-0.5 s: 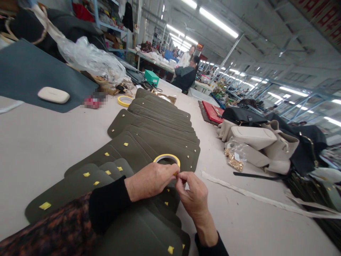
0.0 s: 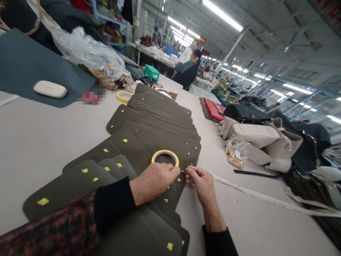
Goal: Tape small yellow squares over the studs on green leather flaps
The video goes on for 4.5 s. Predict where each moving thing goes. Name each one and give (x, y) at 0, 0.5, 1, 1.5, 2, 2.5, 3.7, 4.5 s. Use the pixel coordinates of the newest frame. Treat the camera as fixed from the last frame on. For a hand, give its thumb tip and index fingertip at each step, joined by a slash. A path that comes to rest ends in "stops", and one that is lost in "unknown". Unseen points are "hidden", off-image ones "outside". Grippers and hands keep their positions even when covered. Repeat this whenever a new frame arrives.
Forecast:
left hand: (172, 176)/(173, 179) (170, 179)/(171, 181) (170, 178)/(170, 181) (169, 177)/(170, 176) (172, 175)/(179, 165) (174, 172)/(177, 173) (171, 175)/(171, 177) (170, 171)/(171, 174)
right hand: (187, 168)/(186, 169) (183, 170)/(180, 172) (185, 174)/(180, 175) (178, 176)/(177, 183) unknown

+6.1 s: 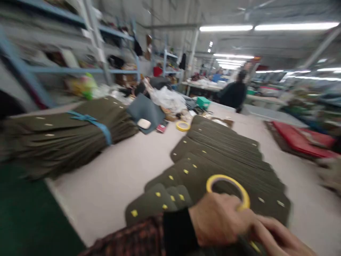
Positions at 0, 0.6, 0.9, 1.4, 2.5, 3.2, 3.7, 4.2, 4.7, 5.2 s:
yellow tape roll: (228, 194) (230, 191) (230, 192) (226, 205) (226, 210) (236, 209) (243, 207) (243, 215) (240, 211) (237, 207)
left hand: (248, 232)/(245, 226) (244, 216)/(243, 218) (244, 217)/(244, 219) (239, 232)/(237, 236) (240, 242)/(240, 245) unknown
right hand: (238, 202)/(235, 199) (267, 225)/(262, 222) (262, 224)/(261, 218) (277, 238)/(271, 241) outside/(251, 249) unknown

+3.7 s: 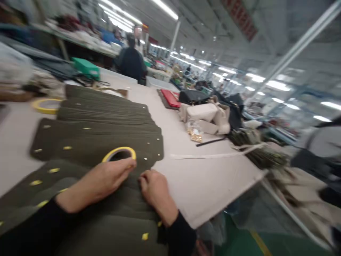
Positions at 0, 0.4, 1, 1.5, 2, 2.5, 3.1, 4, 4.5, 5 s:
yellow tape roll: (119, 158) (117, 163) (118, 162) (116, 161) (115, 160) (116, 163) (116, 164) (116, 161) (118, 161) (120, 160)
left hand: (129, 168)/(131, 170) (129, 172)/(138, 155) (129, 173)/(134, 161) (129, 167)/(131, 170) (129, 169)/(130, 172) (127, 173)/(129, 175) (126, 174)/(127, 176) (131, 168)/(134, 151) (129, 171)/(130, 175) (131, 172)/(132, 174)
right hand: (139, 178)/(138, 179) (140, 171)/(134, 167) (136, 169)/(131, 171) (140, 167)/(137, 167) (143, 159)/(144, 161) (142, 159)/(141, 161) (142, 161)/(140, 165) (139, 167)/(132, 164) (140, 170)/(135, 173) (145, 162)/(146, 164)

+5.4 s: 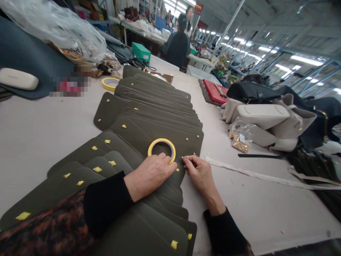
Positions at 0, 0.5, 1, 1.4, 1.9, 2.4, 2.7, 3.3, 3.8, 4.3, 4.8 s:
left hand: (168, 169)/(169, 172) (167, 169)/(168, 172) (168, 169)/(169, 172) (166, 168)/(168, 172) (173, 164)/(184, 151) (174, 166)/(181, 159) (175, 162)/(173, 167) (172, 167)/(171, 170) (171, 167)/(171, 169) (170, 163)/(170, 166) (173, 165)/(179, 164)
right hand: (185, 159)/(182, 161) (185, 157)/(181, 156) (187, 162)/(183, 161) (184, 158)/(181, 158) (188, 163)/(184, 158) (182, 165)/(176, 167) (183, 164)/(179, 165) (187, 152)/(184, 153) (191, 149)/(194, 143) (187, 150)/(184, 150) (188, 162)/(184, 160)

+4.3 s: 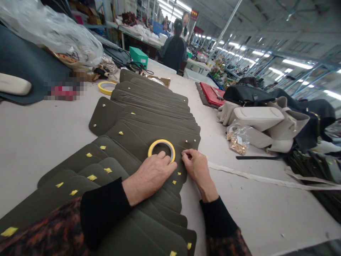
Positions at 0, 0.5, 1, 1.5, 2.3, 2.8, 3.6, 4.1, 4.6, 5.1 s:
left hand: (168, 169)/(168, 172) (171, 170)/(177, 169) (173, 172)/(180, 160) (173, 170)/(171, 174) (167, 173)/(168, 176) (166, 173)/(167, 175) (175, 171)/(184, 153) (173, 171)/(177, 168) (176, 170)/(175, 173) (169, 171)/(170, 173)
right hand: (185, 154)/(182, 154) (186, 166)/(182, 164) (181, 172)/(175, 172) (181, 164)/(180, 167) (184, 163)/(181, 166) (187, 166)/(183, 166) (187, 166)/(182, 161) (183, 171)/(178, 174) (189, 155)/(188, 156) (186, 151)/(183, 152)

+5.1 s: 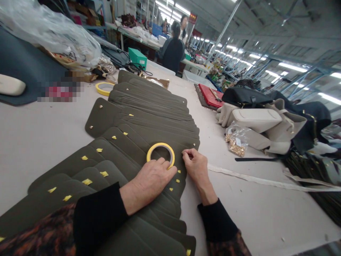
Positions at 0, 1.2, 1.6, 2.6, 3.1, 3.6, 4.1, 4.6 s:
yellow tape roll: (160, 156) (137, 137) (35, 141) (22, 145) stops
stack of taped green leather flaps: (113, 206) (113, 206) (113, 206) (94, 214) (59, 244) (138, 214) (132, 201) (141, 186)
left hand: (168, 174)/(169, 176) (149, 156)/(155, 155) (43, 144)/(47, 124) outside/(14, 210) outside unknown
right hand: (185, 153)/(183, 153) (180, 152)/(181, 150) (164, 141)/(165, 134) unknown

